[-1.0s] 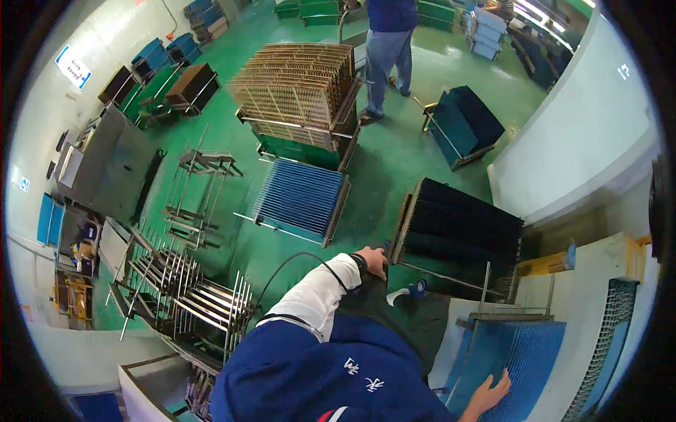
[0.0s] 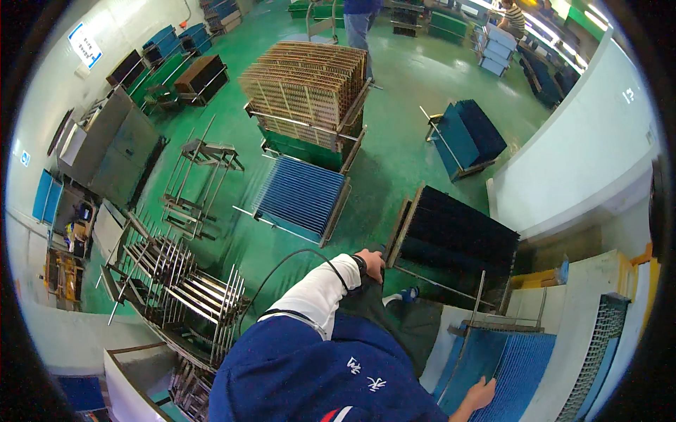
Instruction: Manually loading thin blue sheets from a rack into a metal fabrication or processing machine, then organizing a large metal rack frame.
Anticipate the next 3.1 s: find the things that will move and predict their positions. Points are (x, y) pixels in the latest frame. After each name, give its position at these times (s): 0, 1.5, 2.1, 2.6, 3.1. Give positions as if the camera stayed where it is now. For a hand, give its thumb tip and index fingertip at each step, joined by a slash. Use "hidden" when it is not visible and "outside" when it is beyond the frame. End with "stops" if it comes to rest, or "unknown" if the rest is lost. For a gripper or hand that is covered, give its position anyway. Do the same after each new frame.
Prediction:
thin blue sheet: (477, 369) (578, 383) (584, 384) (590, 376) (598, 367)
left hand: (381, 284)/(383, 266) (378, 283)/(385, 269) (355, 269)/(364, 258) (358, 271)/(361, 257) (347, 271)/(357, 275)
right hand: (484, 380)/(493, 380) outside (561, 404)/(562, 403) (577, 380)/(580, 381) (586, 366)/(588, 371)

